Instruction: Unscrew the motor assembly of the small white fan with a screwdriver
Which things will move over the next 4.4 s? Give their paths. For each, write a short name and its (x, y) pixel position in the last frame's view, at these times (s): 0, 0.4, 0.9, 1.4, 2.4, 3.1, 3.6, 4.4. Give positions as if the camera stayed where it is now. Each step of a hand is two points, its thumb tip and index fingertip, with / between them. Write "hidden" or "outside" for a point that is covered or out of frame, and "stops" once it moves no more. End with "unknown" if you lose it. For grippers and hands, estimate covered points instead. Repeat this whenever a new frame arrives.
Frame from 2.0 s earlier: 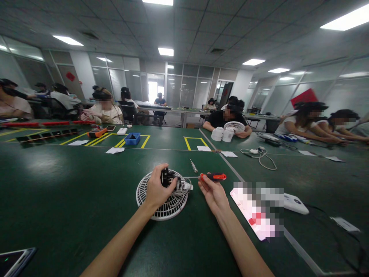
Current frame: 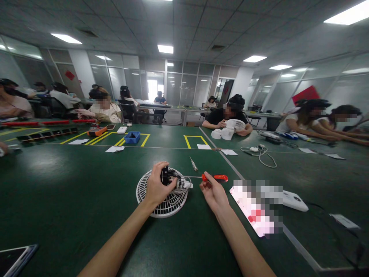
right hand: (202, 171)/(207, 175) (203, 173)/(210, 175) (202, 172)/(207, 174) (204, 170)/(206, 174) (205, 170)/(209, 173) (210, 169)/(210, 174) (205, 172)/(210, 174) (203, 171)/(208, 173)

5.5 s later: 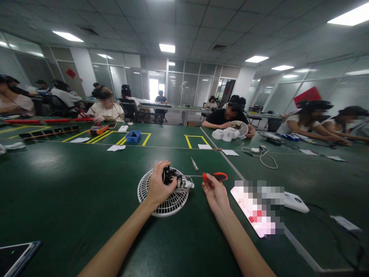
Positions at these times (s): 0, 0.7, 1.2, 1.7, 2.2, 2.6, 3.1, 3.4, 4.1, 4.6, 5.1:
red and black screwdriver: (209, 176) (210, 177) (211, 178) (212, 179) (211, 179) (210, 175) (208, 177) (210, 178) (210, 177) (210, 180) (195, 178)
right hand: (205, 173)/(211, 175) (207, 173)/(211, 174) (207, 173)/(212, 174) (208, 171)/(211, 173) (206, 170)/(210, 174) (206, 172)/(212, 172) (204, 172)/(211, 174) (208, 170)/(212, 174) (210, 176)/(214, 175) (207, 173)/(207, 172) (193, 181)/(194, 173)

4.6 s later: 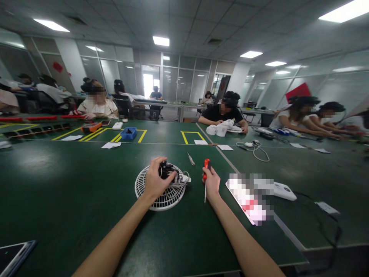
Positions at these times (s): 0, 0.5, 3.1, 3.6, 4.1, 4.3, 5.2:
small white fan grille with motor assembly: (162, 184) (161, 184) hidden hidden (54, 200) stops
red and black screwdriver: (206, 174) (191, 172) (196, 172) stops
right hand: (202, 167)/(202, 166) (189, 175)/(191, 167) (196, 175)/(195, 166) stops

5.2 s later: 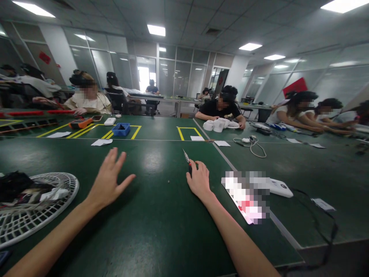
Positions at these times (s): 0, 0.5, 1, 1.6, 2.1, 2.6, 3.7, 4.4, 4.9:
small white fan grille with motor assembly: (31, 203) (41, 200) (47, 198) (133, 177) (160, 177) (159, 177) stops
right hand: (189, 172)/(189, 161) (176, 177)/(170, 174) (162, 193)/(159, 179) (182, 174)/(176, 171) (191, 166)/(185, 163) (183, 174)/(179, 161) (173, 180)/(169, 165) (189, 174)/(193, 163) (190, 161)/(196, 161)

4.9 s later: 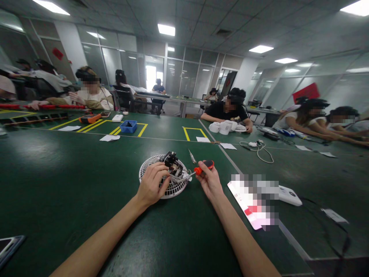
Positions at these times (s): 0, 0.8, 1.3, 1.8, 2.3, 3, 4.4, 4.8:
small white fan grille with motor assembly: (165, 175) (165, 175) (165, 175) (164, 175) (165, 175) (166, 176) (162, 180) (160, 181)
red and black screwdriver: (201, 168) (206, 169) (205, 170) (204, 167) (204, 167) (210, 166) (209, 167) (207, 169)
left hand: (168, 177)/(171, 175) (168, 177)/(170, 175) (169, 178)/(171, 177) (167, 176)/(170, 174) (171, 177)/(171, 163) (165, 170)/(161, 157) (165, 169)/(159, 159) (163, 169)/(158, 156)
right hand: (198, 161)/(204, 162) (202, 160)/(212, 165) (201, 160)/(211, 166) (207, 164)/(212, 165) (206, 160)/(213, 164) (213, 161)/(219, 166) (211, 159)/(217, 166) (207, 158)/(209, 166)

